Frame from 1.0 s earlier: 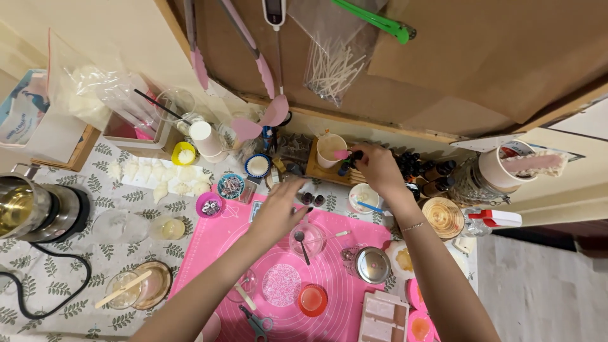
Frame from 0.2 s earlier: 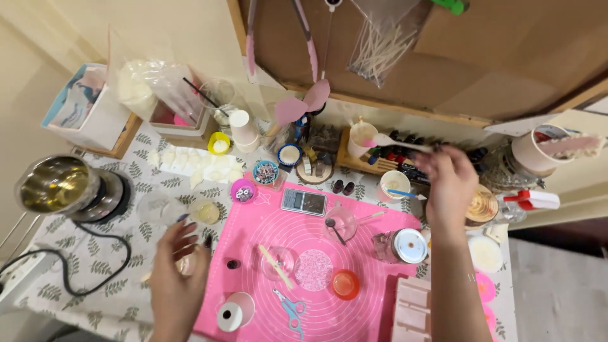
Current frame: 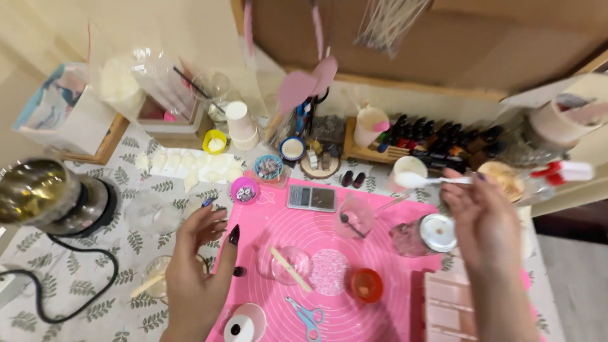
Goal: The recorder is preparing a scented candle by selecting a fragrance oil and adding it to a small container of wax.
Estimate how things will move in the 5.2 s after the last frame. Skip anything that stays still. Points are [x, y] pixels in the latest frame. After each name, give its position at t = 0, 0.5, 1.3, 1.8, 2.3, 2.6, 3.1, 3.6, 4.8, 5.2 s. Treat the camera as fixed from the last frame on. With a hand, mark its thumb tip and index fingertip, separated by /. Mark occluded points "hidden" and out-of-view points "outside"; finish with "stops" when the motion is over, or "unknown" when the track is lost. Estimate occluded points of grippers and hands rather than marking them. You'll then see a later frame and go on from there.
white plastic spoon: [435, 181] [413, 259] [296, 317] [296, 308] [314, 329] [305, 318] [303, 319] [303, 319] [323, 330] [330, 322]
white paper cup: [244, 325] [244, 325] [315, 246] [316, 251] [320, 265] [321, 267] [322, 269] [322, 269] [324, 277] [328, 274]
left hand: [231, 245]/[208, 209] outside/[191, 296] [280, 324]/[265, 288] [279, 321]/[263, 281] [278, 317]/[264, 277] [277, 315]/[265, 276] [277, 313]/[266, 275] [279, 313]/[266, 276] [281, 321]/[267, 285] [281, 322]/[268, 285]
right hand: [481, 182]/[474, 176] [457, 277]/[448, 272] [305, 328]/[300, 319] [306, 324]/[302, 315] outside/[324, 333] [317, 332]/[316, 320] [313, 329]/[310, 319] [313, 330]/[309, 322] outside/[329, 340] outside/[334, 333]

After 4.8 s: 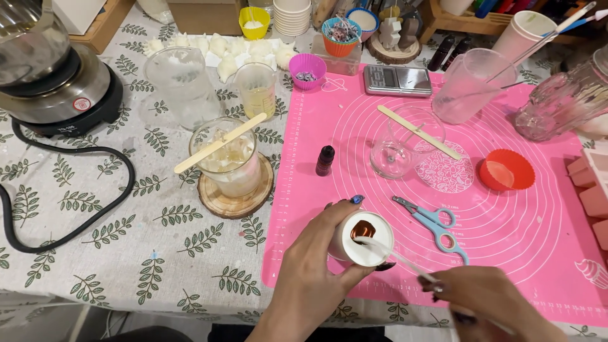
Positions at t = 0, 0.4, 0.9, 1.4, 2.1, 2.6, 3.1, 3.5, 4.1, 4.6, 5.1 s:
white plastic spoon: [426, 276] [431, 264] [440, 266] [435, 274] [430, 279] [425, 272] [423, 270] [403, 273] [452, 266] [453, 268] [458, 265]
right hand: [455, 300]/[445, 286] [456, 291]/[447, 275] [471, 296]/[462, 285] [467, 301]/[464, 290] [452, 299]/[448, 296] [449, 300]/[445, 300] [445, 291]/[438, 288] [433, 294]/[427, 290] [498, 281]/[484, 267] [495, 294]/[482, 280] [495, 291]/[487, 279]

